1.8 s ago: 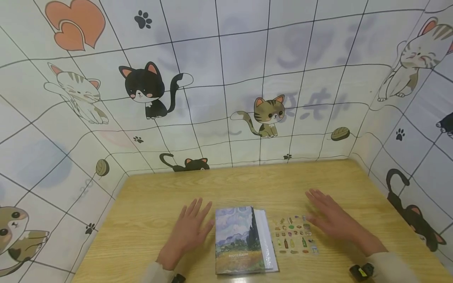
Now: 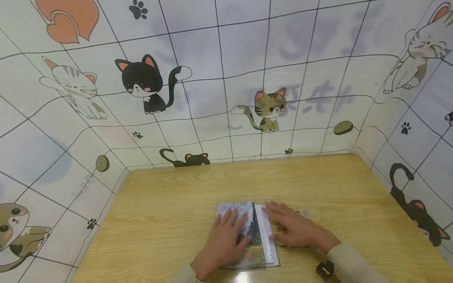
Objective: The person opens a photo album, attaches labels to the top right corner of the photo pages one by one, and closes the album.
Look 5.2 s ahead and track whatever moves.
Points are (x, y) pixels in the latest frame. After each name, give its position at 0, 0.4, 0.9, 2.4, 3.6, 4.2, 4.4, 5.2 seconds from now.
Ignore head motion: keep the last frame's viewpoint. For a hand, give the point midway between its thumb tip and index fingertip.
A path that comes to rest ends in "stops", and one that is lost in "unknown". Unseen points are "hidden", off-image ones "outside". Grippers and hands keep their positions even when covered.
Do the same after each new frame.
photo album with landscape painting cover: (246, 234) (246, 233) (246, 232) (244, 227) (240, 227) (238, 227) (237, 226) (228, 226)
left hand: (252, 225) (257, 226) (260, 223) (250, 209) (219, 200) (210, 199) (206, 195) (185, 196)

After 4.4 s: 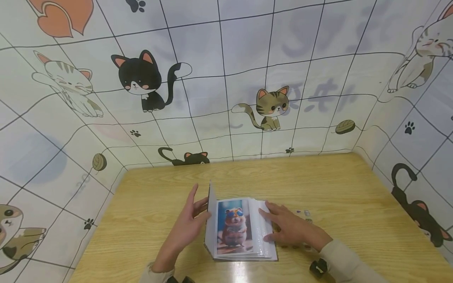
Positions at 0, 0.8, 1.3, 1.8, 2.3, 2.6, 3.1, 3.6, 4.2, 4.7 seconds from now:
photo album with landscape painting cover: (238, 228) (229, 227) (225, 227) stops
left hand: (207, 196) (185, 196) (176, 202) (173, 208) (175, 213) (176, 215) (177, 215) (190, 211) (228, 211) (262, 225)

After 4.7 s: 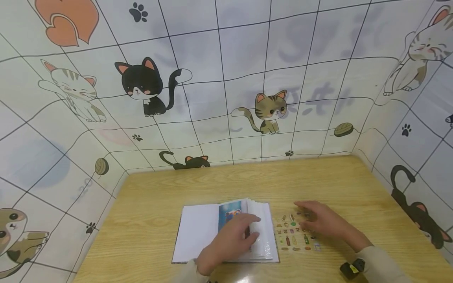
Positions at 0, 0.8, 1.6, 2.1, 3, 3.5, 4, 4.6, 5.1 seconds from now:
left hand: (262, 227) (296, 261) (298, 263) unknown
right hand: (301, 214) (302, 215) (303, 217) (302, 217) (300, 212) (300, 206) stops

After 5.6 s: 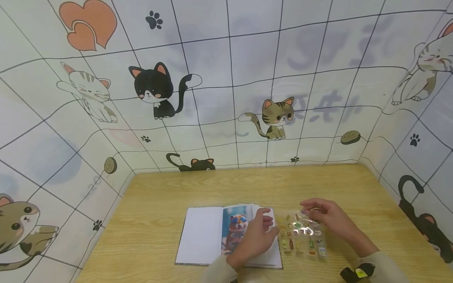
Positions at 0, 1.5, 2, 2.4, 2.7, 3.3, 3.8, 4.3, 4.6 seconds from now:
clear sheet of food stickers: (302, 235) (294, 237) (295, 240) (294, 242) (295, 244) stops
right hand: (307, 207) (305, 207) (293, 218) (287, 220) stops

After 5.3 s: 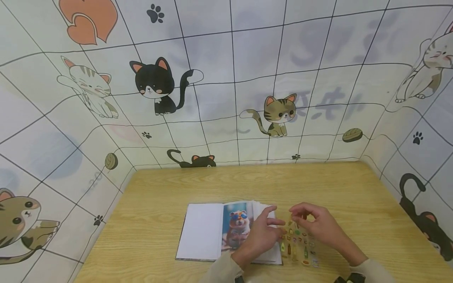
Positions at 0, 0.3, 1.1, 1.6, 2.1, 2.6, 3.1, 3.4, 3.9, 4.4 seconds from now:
small yellow sticker: (291, 215) (293, 215) (295, 215) (295, 215) (289, 213) (275, 211) (265, 210) (261, 208) (253, 207) (251, 207)
left hand: (283, 218) (285, 219) (290, 222) (291, 220) (265, 225) (255, 229) (259, 236) stops
right hand: (294, 216) (297, 215) (299, 214) (299, 212) (292, 211) (279, 209) (268, 206) (264, 205) (256, 204) (254, 203)

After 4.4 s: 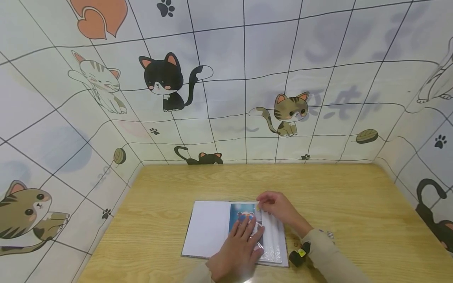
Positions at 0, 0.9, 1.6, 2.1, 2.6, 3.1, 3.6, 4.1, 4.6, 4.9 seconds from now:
right hand: (261, 203) (260, 204) (259, 205) (261, 204) (262, 203) (263, 202) (262, 205) (262, 205) (267, 203) (271, 211)

